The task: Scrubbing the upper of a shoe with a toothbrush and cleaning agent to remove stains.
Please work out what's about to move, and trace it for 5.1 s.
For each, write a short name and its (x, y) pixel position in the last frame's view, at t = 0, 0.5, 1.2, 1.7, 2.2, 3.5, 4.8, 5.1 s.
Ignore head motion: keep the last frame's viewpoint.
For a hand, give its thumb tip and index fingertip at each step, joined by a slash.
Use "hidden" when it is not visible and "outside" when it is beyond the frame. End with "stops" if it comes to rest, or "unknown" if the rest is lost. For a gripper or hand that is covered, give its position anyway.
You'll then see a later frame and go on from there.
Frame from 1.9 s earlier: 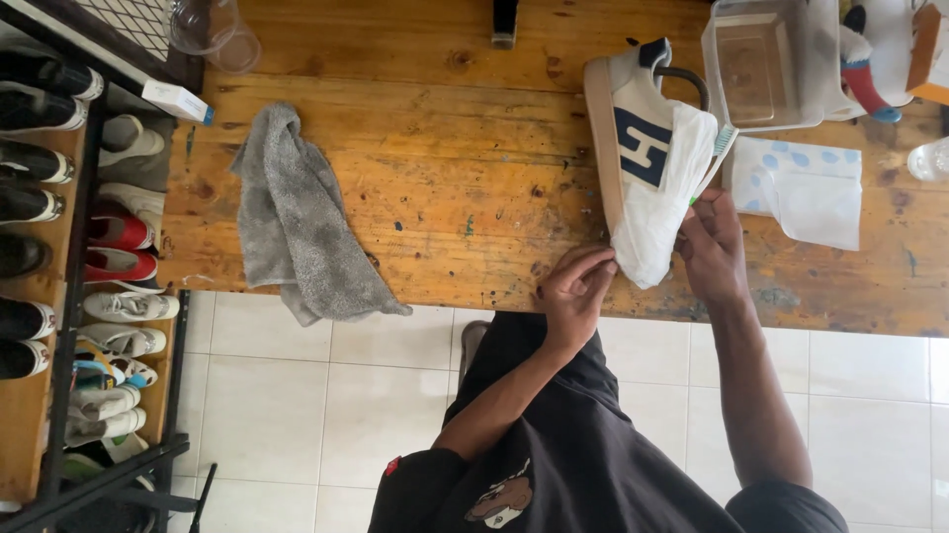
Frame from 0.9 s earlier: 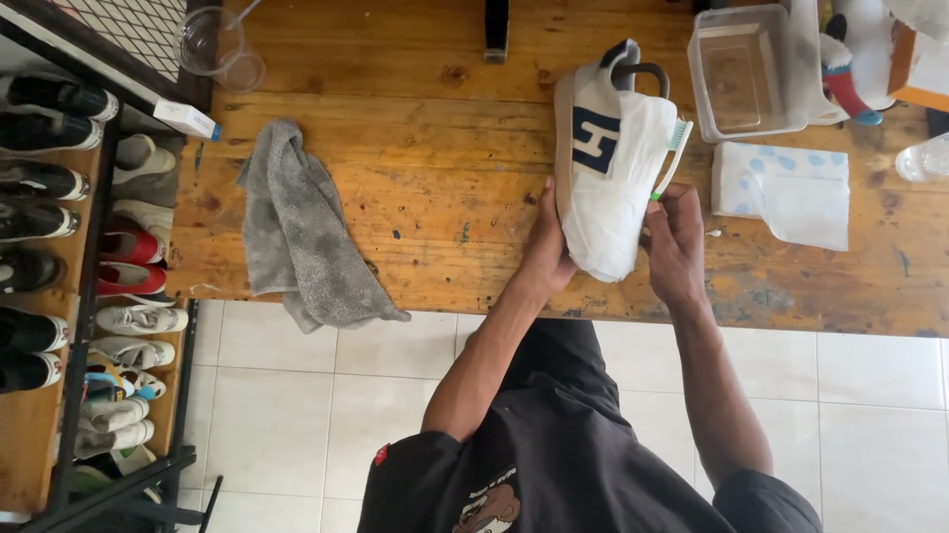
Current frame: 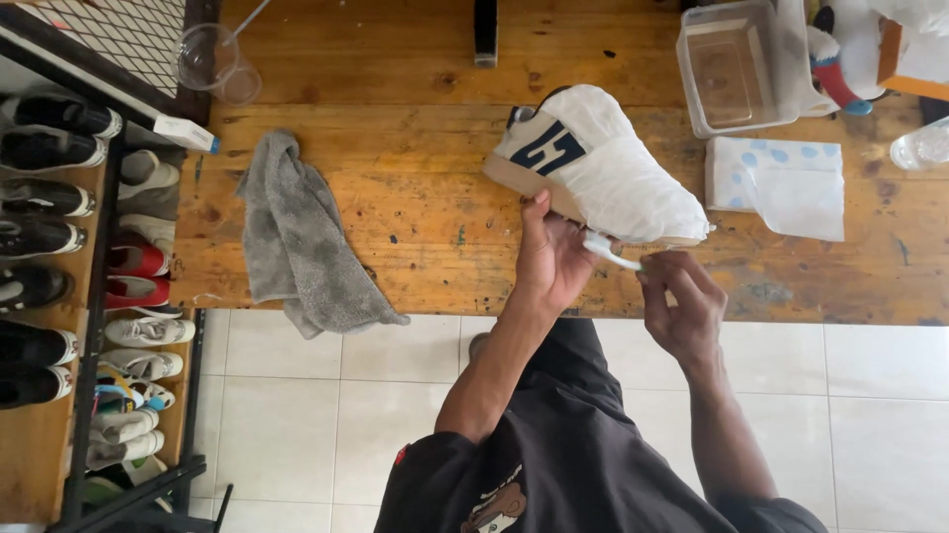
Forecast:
white and navy sneaker covered in tissue: (593, 166) (588, 168) (555, 187) (548, 182) (543, 192) (553, 202) (559, 208) (550, 204)
white and green toothbrush: (644, 268) (640, 273) (787, 127) (781, 130) (674, 230) (673, 252) (637, 304) (625, 310)
left hand: (544, 185)/(584, 175) (526, 191)/(576, 181) (485, 225)/(541, 192) (480, 221)/(545, 193) (469, 230)/(542, 198) (481, 240)/(553, 213) (500, 258)/(527, 211) (499, 250)/(528, 213)
right hand: (643, 266)/(643, 266) (642, 268)/(641, 267) (801, 129)/(791, 126) (787, 133)/(787, 134) (674, 230)/(666, 219) (686, 235)/(668, 240) (645, 300)/(640, 300) (632, 305)/(625, 308)

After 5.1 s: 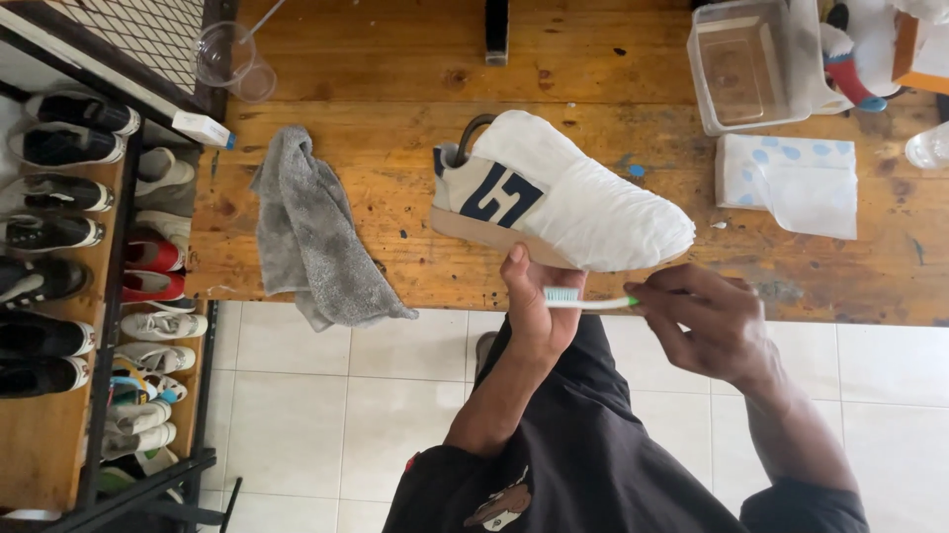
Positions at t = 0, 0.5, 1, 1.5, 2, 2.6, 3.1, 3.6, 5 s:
white and navy sneaker covered in tissue: (559, 197) (555, 200) (541, 198) (532, 198) (570, 208) (599, 197) (597, 194) (573, 193) (553, 197)
white and green toothbrush: (633, 302) (650, 301) (631, 339) (634, 356) (649, 227) (674, 232) (671, 229) (648, 229) (670, 253)
left hand: (508, 242)/(536, 206) (520, 241)/(539, 208) (555, 256)/(524, 214) (556, 262)/(517, 201) (542, 261)/(548, 211) (558, 257)/(556, 209) (552, 244)/(540, 202) (534, 225)/(536, 195) (537, 274)/(484, 200)
right hand: (640, 297)/(633, 300) (646, 299)/(639, 296) (632, 339)/(621, 340) (633, 351)/(617, 351) (638, 220)/(620, 245) (651, 237)/(634, 250) (646, 230)/(634, 220) (610, 223)/(602, 197) (645, 261)/(649, 233)

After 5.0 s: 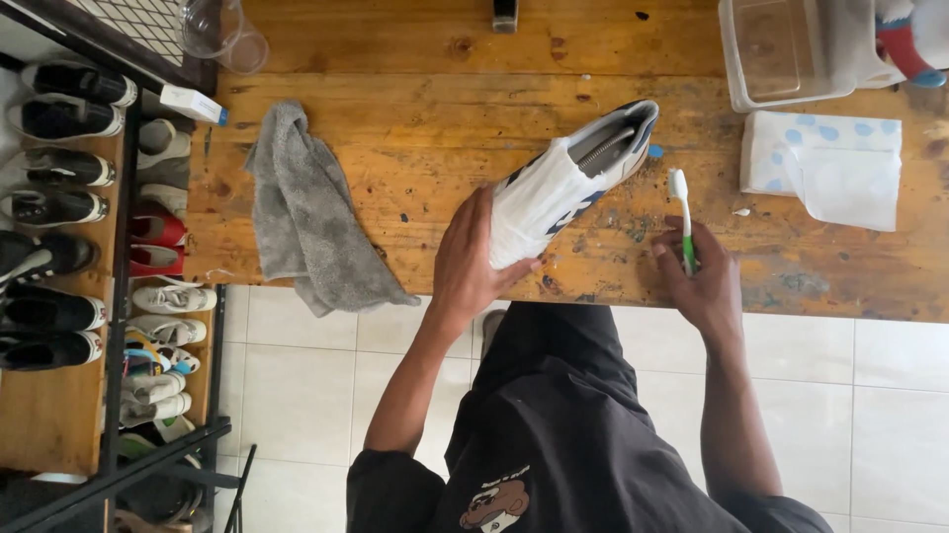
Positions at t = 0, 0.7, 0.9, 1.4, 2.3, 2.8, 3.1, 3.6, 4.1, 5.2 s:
white and navy sneaker covered in tissue: (564, 184) (554, 185) (552, 167) (547, 147) (552, 154) (552, 154) (552, 154) (552, 154) (552, 154) (546, 159)
white and green toothbrush: (688, 244) (679, 127) (697, 187) (635, 268) (667, 204) (840, 71) (828, 76) (851, 60) (724, 161) (630, 174)
left hand: (544, 266)/(489, 186) (516, 272)/(465, 194) (474, 213)/(428, 134) (493, 96)/(497, 56) (543, 243)/(533, 203) (538, 240)/(536, 207) (539, 238)/(538, 209) (538, 239)/(539, 213) (536, 239)/(536, 213) (550, 158)/(555, 122)
right hand: (661, 252)/(667, 223) (662, 126)/(645, 112) (643, 206)/(673, 159) (602, 281)/(603, 248) (672, 214)/(667, 197) (871, 86)/(838, 64) (848, 79)/(829, 64) (872, 65)/(862, 52) (742, 174)/(726, 151) (673, 200)/(656, 189)

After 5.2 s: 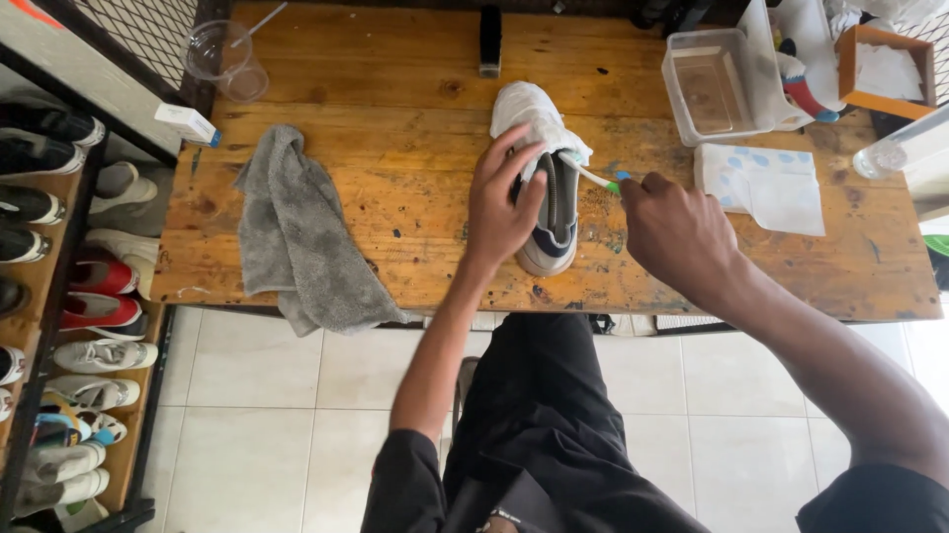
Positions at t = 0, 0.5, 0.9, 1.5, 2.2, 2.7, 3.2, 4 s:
white and green toothbrush: (612, 187) (603, 190) (597, 191) (598, 181) (606, 197) (741, 141) (748, 121) (774, 114)
left hand: (545, 169)/(548, 139) (593, 142)/(572, 182) (594, 147)/(567, 181) (598, 151)/(567, 179) (597, 151)/(563, 181) (578, 119)/(598, 132) (532, 121)/(567, 114) (540, 133)/(569, 127)
right hand: (652, 205)/(634, 200) (632, 206)/(622, 206) (627, 216)/(614, 214) (630, 215)/(618, 200) (630, 212)/(623, 218) (767, 147)/(751, 140) (778, 117)/(778, 119) (799, 125)/(786, 108)

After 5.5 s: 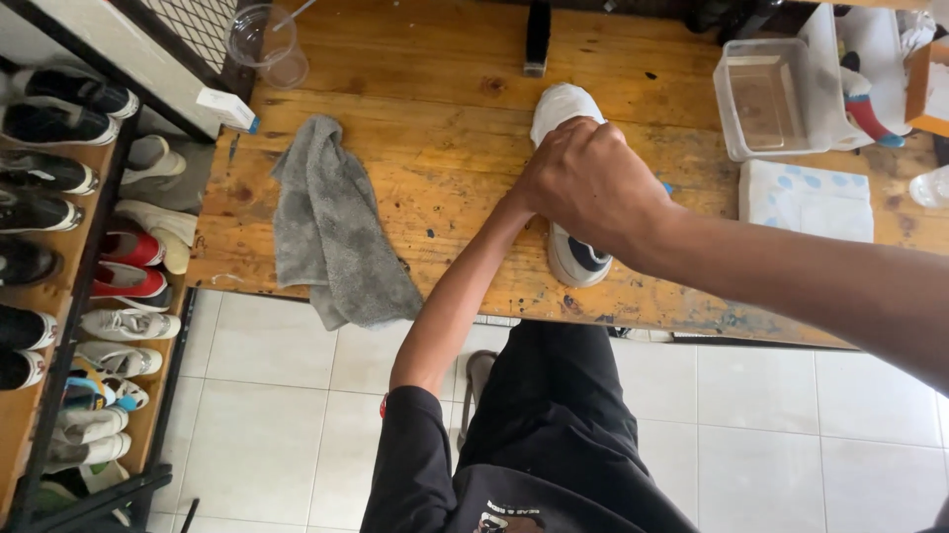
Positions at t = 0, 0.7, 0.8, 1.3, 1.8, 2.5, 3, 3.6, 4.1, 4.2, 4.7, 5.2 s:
white and green toothbrush: hidden hidden hidden hidden hidden hidden hidden hidden (707, 147) (741, 182) (784, 241) (709, 252)
left hand: (582, 149)/(602, 153) (549, 218)/(565, 210) (550, 228)/(564, 218) (544, 246)/(557, 230) (545, 252)/(554, 230) (600, 157)/(603, 129) (600, 184)/(597, 146) (582, 179)/(570, 169) (573, 183)/(584, 171) (560, 179)/(581, 124) (549, 173)/(577, 117) (557, 182)/(549, 159)
right hand: (574, 172)/(584, 162) (569, 147)/(592, 171) (567, 145)/(590, 174) (575, 160)/(592, 163) (575, 161)/(587, 168) (575, 177)/(593, 193) (565, 175)/(569, 177) (570, 178)/(578, 188) (775, 132)/(758, 146) (800, 162)/(754, 166) (815, 245)/(802, 231) (707, 270)/(704, 253)

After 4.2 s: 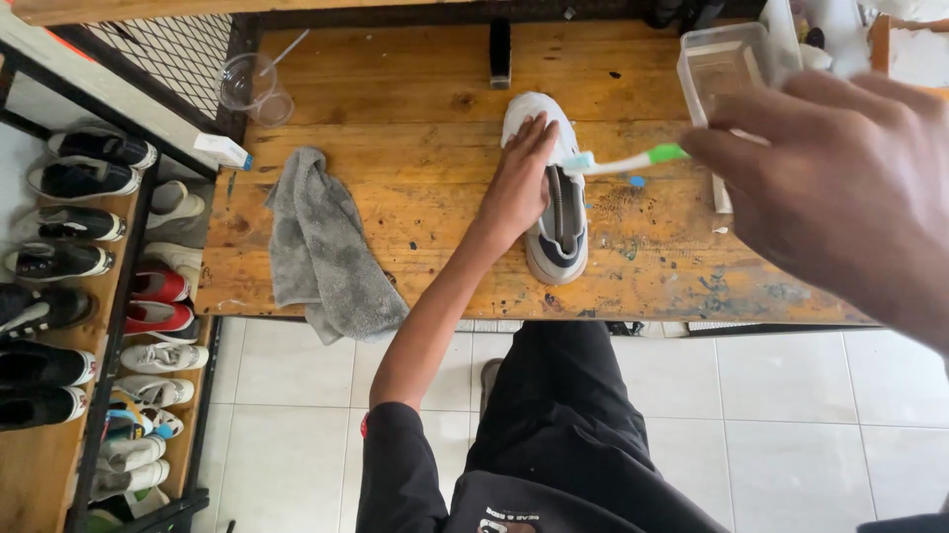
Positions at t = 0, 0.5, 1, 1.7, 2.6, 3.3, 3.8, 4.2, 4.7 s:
white and green toothbrush: (667, 152) (737, 209) (688, 231) (667, 257) (745, 199) (720, 243) stops
white tissue sheet: (804, 184) (804, 184) (804, 184) (804, 184) (804, 184) (804, 184) (849, 150) (673, 375) (629, 318)
left hand: (539, 175)/(553, 119) (528, 170)/(547, 113) (529, 177)/(520, 156) (532, 184)/(527, 181) (534, 194)/(531, 174) (522, 235)/(520, 215) (507, 239)/(504, 220) (594, 378)/(593, 302) (573, 342)/(571, 312)
right hand: (734, 129)/(691, 138) (779, 212)/(763, 199) (692, 250)/(688, 233) (665, 275)/(662, 255) (756, 226)/(754, 204) (758, 227)/(799, 203) (905, 163)/(904, 156) (702, 362)/(699, 371) (692, 315)/(699, 306)

